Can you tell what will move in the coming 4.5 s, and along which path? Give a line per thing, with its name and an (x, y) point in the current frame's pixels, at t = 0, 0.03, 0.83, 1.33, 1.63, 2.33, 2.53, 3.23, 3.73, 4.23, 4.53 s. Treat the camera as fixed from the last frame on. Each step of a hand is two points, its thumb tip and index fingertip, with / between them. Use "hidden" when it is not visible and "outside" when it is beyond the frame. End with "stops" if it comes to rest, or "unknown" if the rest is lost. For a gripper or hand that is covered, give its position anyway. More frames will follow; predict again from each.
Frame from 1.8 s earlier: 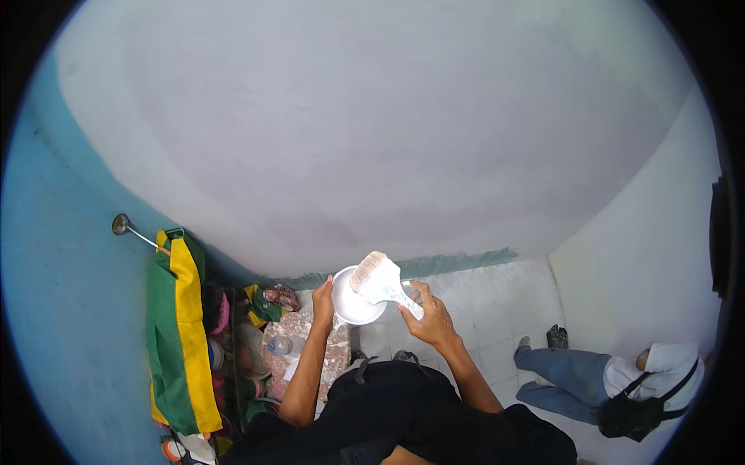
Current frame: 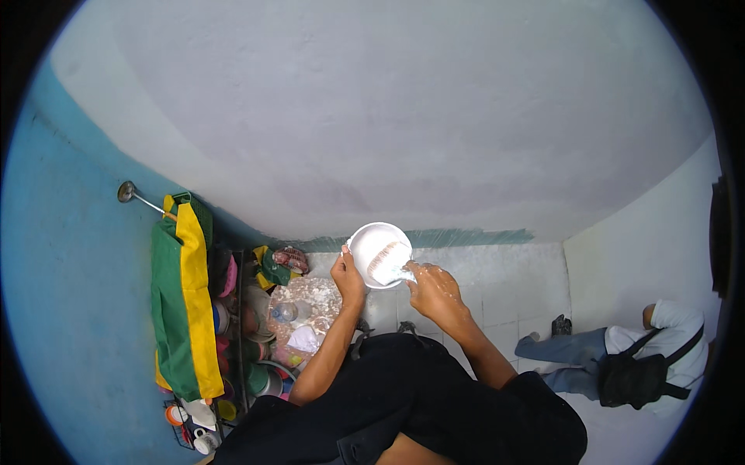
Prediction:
wide white paintbrush: (390, 265) (389, 265) (379, 257) (374, 252) (366, 257) (378, 261) (363, 271) outside (397, 123) (398, 62) outside
white paint bowl: (380, 255) (379, 255) (372, 253) (353, 261) (355, 257) (351, 264) (345, 263) (345, 275) (337, 278) (349, 271) (353, 275)
left hand: (344, 248)/(359, 251) (344, 248)/(358, 251) (338, 248)/(354, 255) (318, 253)/(334, 255) (319, 249)/(336, 252) (318, 256)/(335, 259) (312, 256)/(328, 259) (312, 269)/(326, 268) (305, 271)/(319, 271) (317, 262)/(331, 262) (321, 264)/(335, 266)
right hand: (411, 283)/(411, 270) (411, 283)/(410, 269) (401, 279)/(399, 264) (401, 271)/(404, 257) (397, 273)/(399, 262) (401, 282)/(404, 281) (387, 280)/(389, 279) (417, 7)/outside (400, 150)/(410, 136) (428, 66)/(426, 55) outside

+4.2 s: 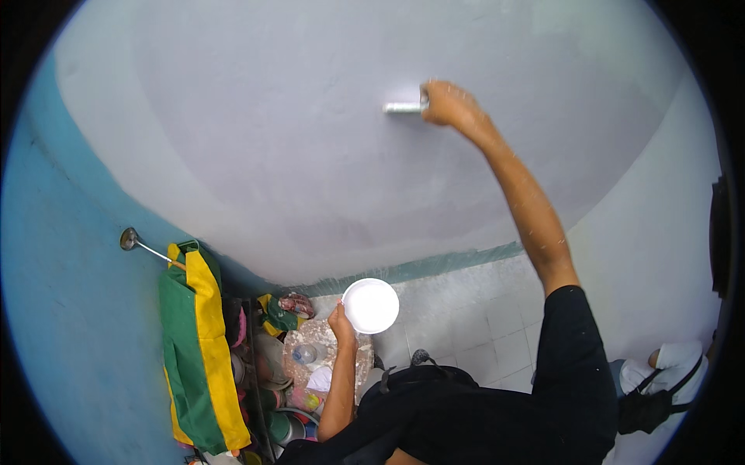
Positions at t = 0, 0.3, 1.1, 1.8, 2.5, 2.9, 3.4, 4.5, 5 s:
wide white paintbrush: (405, 107) (407, 13) (403, 156) (426, 42) (406, 182) outside (387, 140) (383, 96) (374, 173)
white paint bowl: (370, 306) (374, 309) (371, 314) (372, 317) (365, 320) (372, 317) (359, 323) stops
left hand: (339, 301)/(351, 300) (343, 303)/(355, 304) (340, 309)/(353, 310) (340, 312)/(353, 312) (334, 314)/(346, 315) (341, 311)/(353, 310) (329, 318)/(342, 320) stops
right hand: (432, 109)/(428, 99) (447, 12)/(445, 4) (408, 184)/(413, 171) (445, 72)/(448, 63) (415, 189)/(418, 184) (408, 21)/(411, 9) (397, 183)/(396, 155) (390, 138)/(392, 118) (386, 173)/(387, 167)

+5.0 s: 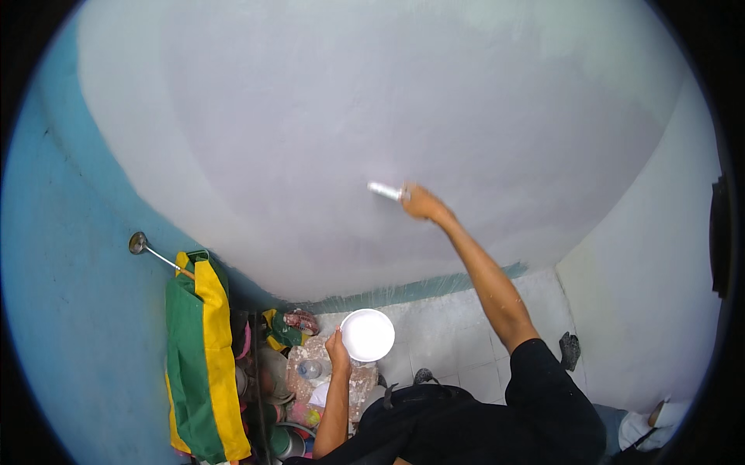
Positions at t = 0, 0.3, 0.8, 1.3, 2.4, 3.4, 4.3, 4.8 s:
wide white paintbrush: (388, 192) (401, 36) (434, 105) (431, 115) (430, 205) (407, 212) (419, 81) (424, 211)
white paint bowl: (367, 335) (366, 337) (366, 335) (380, 331) (382, 342) (370, 347) (362, 346) (365, 354)
left hand: (338, 328)/(349, 329) (338, 331)/(349, 331) (338, 329)/(348, 330) (352, 320)/(363, 324) (355, 331)/(365, 333) (341, 337)/(352, 340) (332, 336)/(344, 342) (335, 345)/(347, 350)
right hand: (399, 192)/(400, 186) (430, 53)/(434, 45) (442, 146)/(442, 122) (452, 118)/(451, 113) (435, 223)/(437, 211) (408, 237)/(412, 225) (427, 113)/(434, 96) (428, 227)/(432, 214)

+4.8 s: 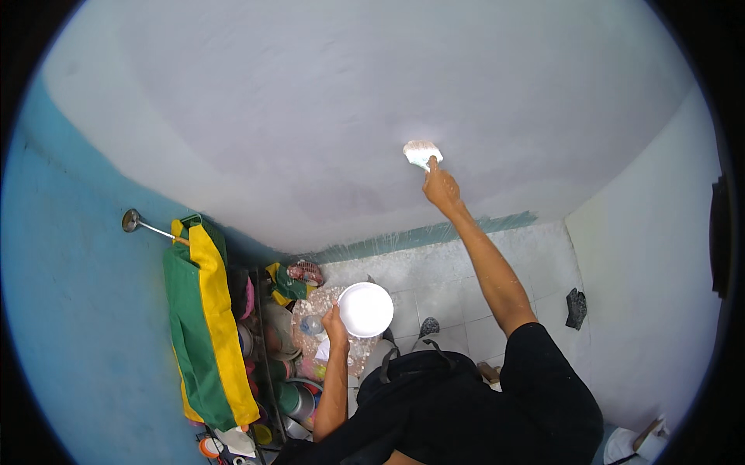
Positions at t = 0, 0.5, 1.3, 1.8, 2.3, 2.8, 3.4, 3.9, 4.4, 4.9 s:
wide white paintbrush: (424, 155) (477, 16) (469, 138) (509, 67) (477, 149) (515, 23) (465, 156) (432, 44) outside (384, 145)
white paint bowl: (365, 309) (379, 295) (388, 294) (396, 284) (404, 287) (408, 284) (382, 299) (377, 284) (369, 290) (361, 291)
left hand: (334, 301)/(347, 305) (347, 286)/(359, 290) (358, 285)/(368, 288) (367, 273)/(377, 276) (374, 276)/(384, 281) (379, 272)/(389, 276) (351, 290)/(364, 294) (346, 275)/(359, 281) (339, 286)/(350, 287) (329, 286)/(342, 288)
right hand: (429, 172)/(433, 158) (488, 52)/(491, 38) (480, 147)/(480, 136) (510, 99)/(515, 89) (478, 170)/(482, 159) (524, 59)/(528, 49) (467, 176)/(472, 166) (454, 54)/(456, 46) (391, 38)/(395, 7) (395, 177)/(395, 155)

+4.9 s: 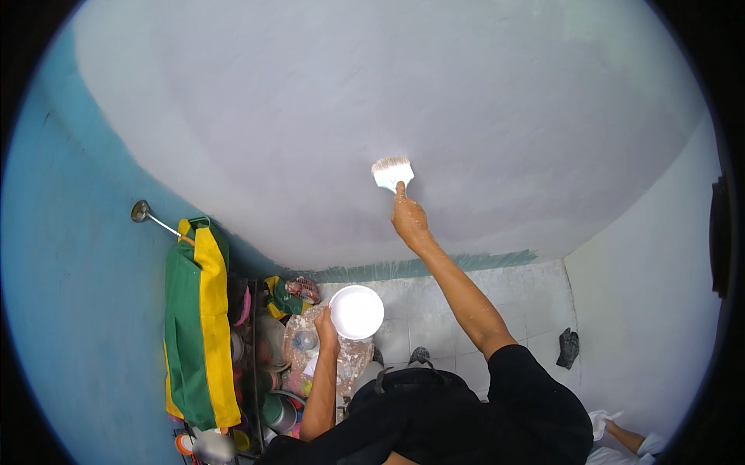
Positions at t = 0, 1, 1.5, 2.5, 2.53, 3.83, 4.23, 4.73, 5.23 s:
wide white paintbrush: (393, 174) (363, 308) (360, 312) (360, 304) (360, 304) (362, 291) (357, 287) (365, 210) (409, 27)
white paint bowl: (356, 313) (354, 298) (354, 297) (349, 298) (349, 297) (351, 289) (346, 287) (345, 288) (348, 300)
left hand: (326, 304)/(338, 307) (318, 292)/(334, 294) (320, 300)/(335, 301) (316, 300)/(331, 301) (315, 299)/(331, 300) (316, 289)/(331, 289) (311, 286)/(326, 285) (311, 286)/(325, 286) (314, 297)/(329, 296)
right hand: (401, 207)/(403, 185) (393, 326)/(382, 309) (384, 337)/(377, 310) (384, 324)/(380, 307) (383, 324)/(380, 307) (387, 307)/(389, 299) (386, 297)/(388, 291) (401, 235)/(402, 225) (430, 61)/(435, 44)

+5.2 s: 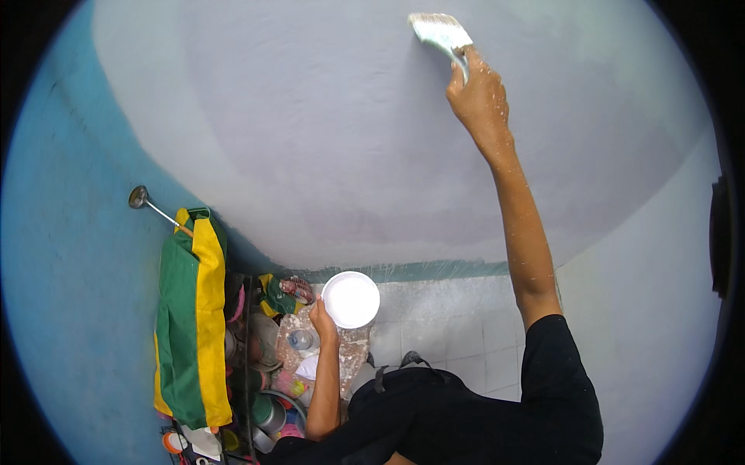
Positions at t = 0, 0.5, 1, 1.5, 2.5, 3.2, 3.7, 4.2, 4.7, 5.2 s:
wide white paintbrush: (441, 34) (422, 135) (417, 126) (469, 3) (413, 88) (408, 111) (388, 134) (395, 144) (402, 153) (412, 124)
white paint bowl: (350, 300) (350, 307) (363, 308) (368, 313) (351, 319) (351, 325) (351, 324) (346, 321) (345, 324) (353, 324)
left hand: (317, 296)/(331, 295) (317, 303)/(330, 304) (332, 299)/(345, 304) (337, 305)/(349, 308) (320, 311)/(332, 312) (321, 317)/(334, 319) (320, 315)/(333, 316) (316, 314)/(329, 315) (315, 316)/(328, 317) (323, 313)/(335, 316)
right hand: (459, 68)/(464, 53) (423, 170)/(429, 153) (437, 137)/(435, 125) (473, 14)/outside (437, 94)/(433, 82) (410, 155)/(413, 129) (406, 138)/(407, 132) (452, 15)/(456, 5) (405, 190)/(408, 168) (430, 135)/(429, 121)

